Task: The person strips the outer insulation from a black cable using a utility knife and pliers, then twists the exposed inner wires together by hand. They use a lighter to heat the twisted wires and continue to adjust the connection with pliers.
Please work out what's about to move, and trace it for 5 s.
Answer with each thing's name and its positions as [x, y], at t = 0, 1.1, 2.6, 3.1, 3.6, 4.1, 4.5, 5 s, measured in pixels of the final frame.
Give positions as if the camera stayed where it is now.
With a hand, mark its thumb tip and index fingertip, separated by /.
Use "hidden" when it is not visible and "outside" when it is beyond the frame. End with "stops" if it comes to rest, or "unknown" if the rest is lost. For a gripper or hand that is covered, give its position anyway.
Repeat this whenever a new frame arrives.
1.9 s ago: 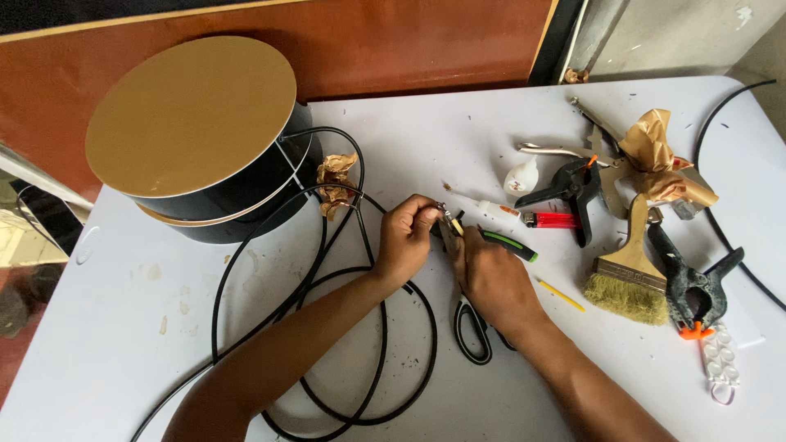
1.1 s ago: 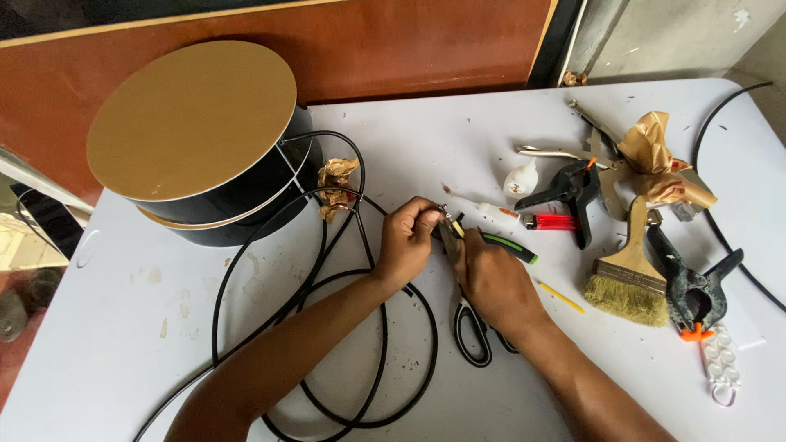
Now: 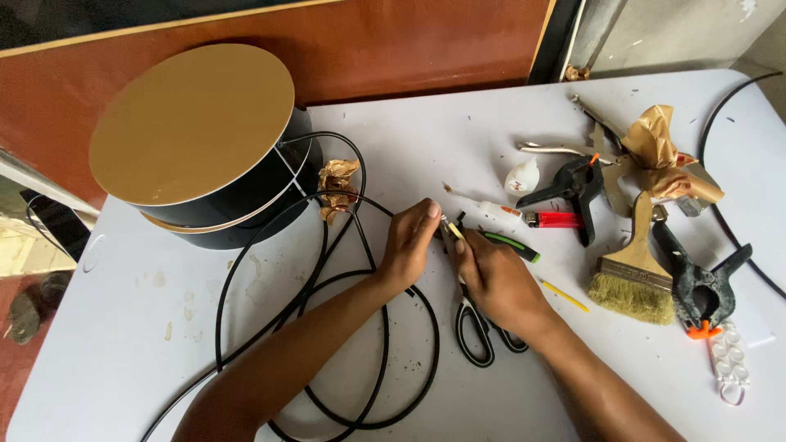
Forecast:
black cable: [356, 195] [356, 198] [365, 198] [371, 207] [368, 214] [363, 219] [361, 216] [358, 213]
yellow and black utility knife: [457, 232] [515, 229] [567, 256] stops
left hand: [434, 205]/[434, 235] [447, 228]/[456, 233] [470, 240]/[447, 259] [477, 237]/[458, 272] [465, 242]/[469, 260] [468, 235]/[481, 236] [466, 239]/[475, 239] [461, 227]/[469, 231]
right hand: [462, 239]/[465, 264] [468, 239]/[484, 234] [473, 240]/[480, 262] [484, 246]/[492, 275] [482, 244]/[492, 272] [485, 229]/[489, 219] [477, 230]/[477, 220] [468, 238]/[465, 232]

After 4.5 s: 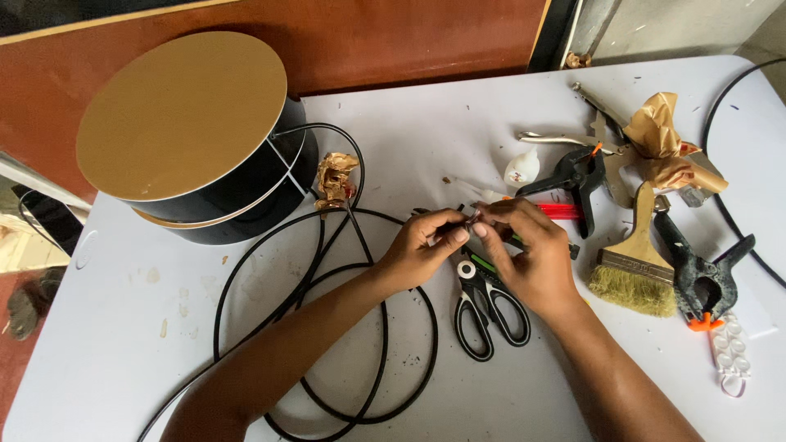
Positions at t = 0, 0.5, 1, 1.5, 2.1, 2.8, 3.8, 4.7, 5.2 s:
left hand: [465, 232]/[474, 232] [459, 220]/[467, 224] [463, 221]/[470, 222] [467, 229]/[461, 220] [459, 233]/[458, 226] [466, 230]/[461, 239] [456, 224]/[442, 249] [454, 221]/[452, 238] [451, 215]/[458, 224]
right hand: [476, 223]/[475, 213] [466, 231]/[464, 225] [469, 230]/[464, 224] [476, 231]/[471, 223] [485, 226]/[481, 212] [473, 226]/[473, 218] [464, 231]/[469, 221] stops

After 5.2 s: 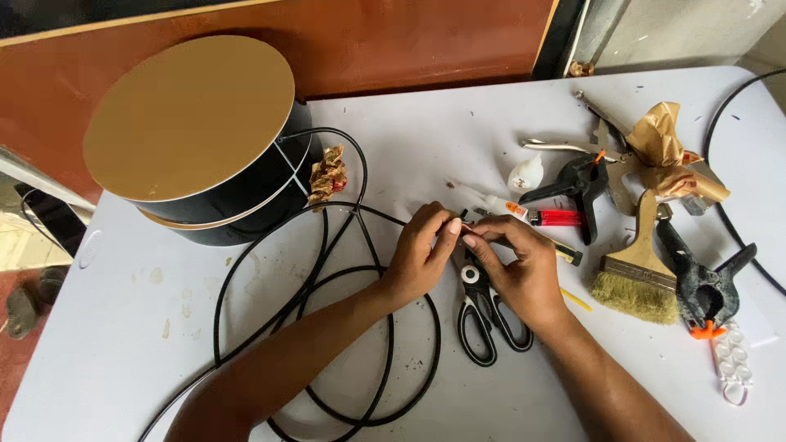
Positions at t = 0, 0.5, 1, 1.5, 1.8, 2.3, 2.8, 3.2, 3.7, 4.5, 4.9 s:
left hand: [457, 219]/[463, 228] [459, 226]/[456, 238] [461, 225]/[455, 245] [466, 223]/[462, 231] [461, 217]/[463, 222] [476, 243]/[471, 225] [470, 237]/[465, 222] [475, 246]/[464, 222] [475, 242]/[465, 233] [475, 243]/[468, 233] [468, 238]/[457, 232]

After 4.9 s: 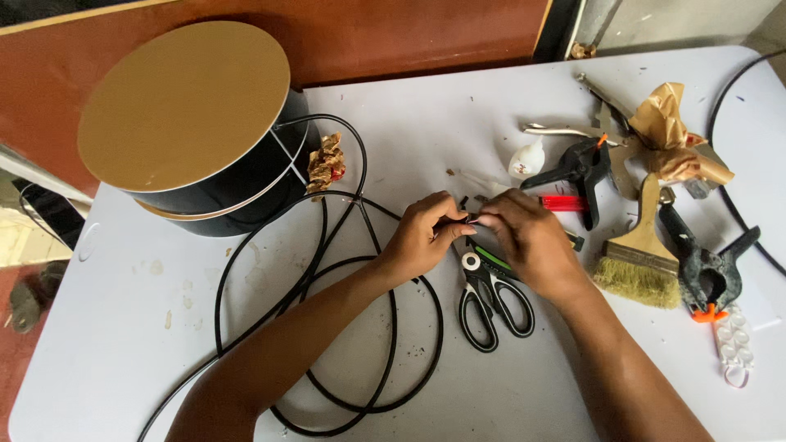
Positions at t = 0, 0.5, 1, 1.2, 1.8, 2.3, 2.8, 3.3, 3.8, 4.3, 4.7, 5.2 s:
red lighter: [560, 203] [560, 203] [560, 203] [556, 199] [546, 190] [494, 219] [490, 219] [493, 221] [495, 223] [518, 226] [507, 225] [508, 229]
left hand: [470, 226]/[458, 220] [462, 210]/[457, 210] [444, 197]/[446, 196] [449, 199]/[448, 198] [454, 207]/[444, 193] [463, 214]/[449, 221] [462, 214]/[446, 220] [465, 216]/[446, 225] [466, 218]/[451, 219] [469, 215]/[473, 207] [472, 220]/[476, 211] [478, 230]/[473, 227]
right hand: [480, 217]/[478, 217] [512, 211]/[517, 210] [480, 242]/[479, 231] [548, 212]/[549, 214] [530, 196]/[540, 184] [484, 219]/[492, 223] [481, 226]/[488, 221] [481, 230]/[490, 226] [485, 230]/[493, 228] [496, 211]/[495, 201] [484, 225]/[488, 223] [484, 229]/[493, 226]

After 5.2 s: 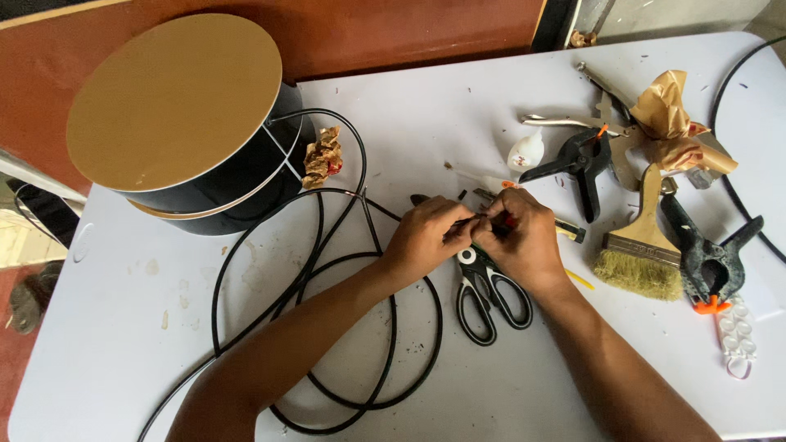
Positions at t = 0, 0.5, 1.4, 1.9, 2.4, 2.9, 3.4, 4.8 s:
green and black pliers: [485, 245] [485, 245] [485, 245] [485, 245] [485, 245] [476, 226] [473, 228] [472, 207]
black and white scissors: [475, 275] [475, 275] [475, 275] [475, 275] [475, 275] [469, 277] [460, 282] [452, 290]
left hand: [475, 224]/[469, 220] [469, 222]/[463, 221] [463, 211]/[468, 205] [465, 223]/[464, 203] [459, 211]/[454, 210] [445, 192]/[438, 190] [452, 198]/[442, 197] [423, 186]/[423, 194]
right hand: [481, 222]/[490, 219] [478, 216]/[486, 213] [485, 210]/[481, 217] [467, 218]/[471, 215] [477, 204]/[477, 208] [462, 261]/[472, 242] [450, 261]/[464, 241] [475, 236]/[483, 224]

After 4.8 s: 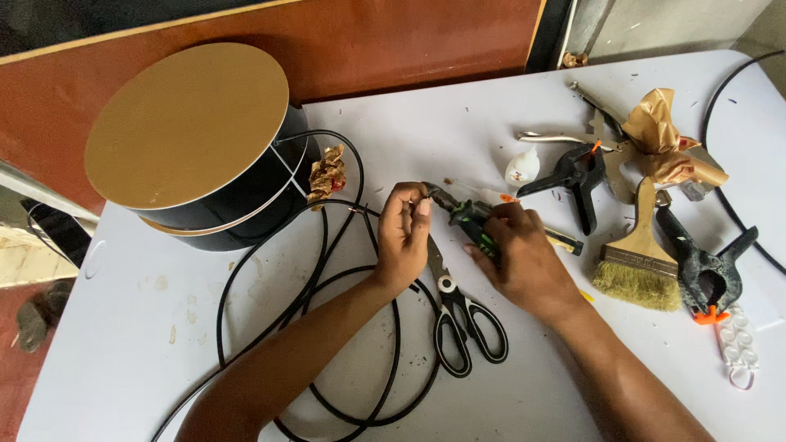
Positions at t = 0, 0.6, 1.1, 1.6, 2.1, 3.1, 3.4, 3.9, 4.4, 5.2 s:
green and black pliers: [469, 221] [465, 215] [460, 216] [467, 213] [471, 219] [477, 202] [482, 197] [487, 196] [501, 188] [494, 191]
left hand: [422, 202]/[422, 209] [411, 189]/[417, 193] [409, 193]/[412, 195] [417, 197]/[417, 196] [420, 194]/[419, 198] [423, 197]/[427, 198] [423, 201]/[437, 205] [462, 222]/[466, 226] [466, 233]/[473, 237] [455, 216]/[461, 208]
right hand: [474, 250]/[482, 238] [490, 264]/[469, 235] [486, 266]/[476, 251] [490, 269]/[479, 243] [491, 263]/[478, 206] [477, 234]/[492, 228] [476, 232]/[491, 238] [462, 235]/[475, 226] [487, 218]/[490, 222] [479, 223]/[483, 220]

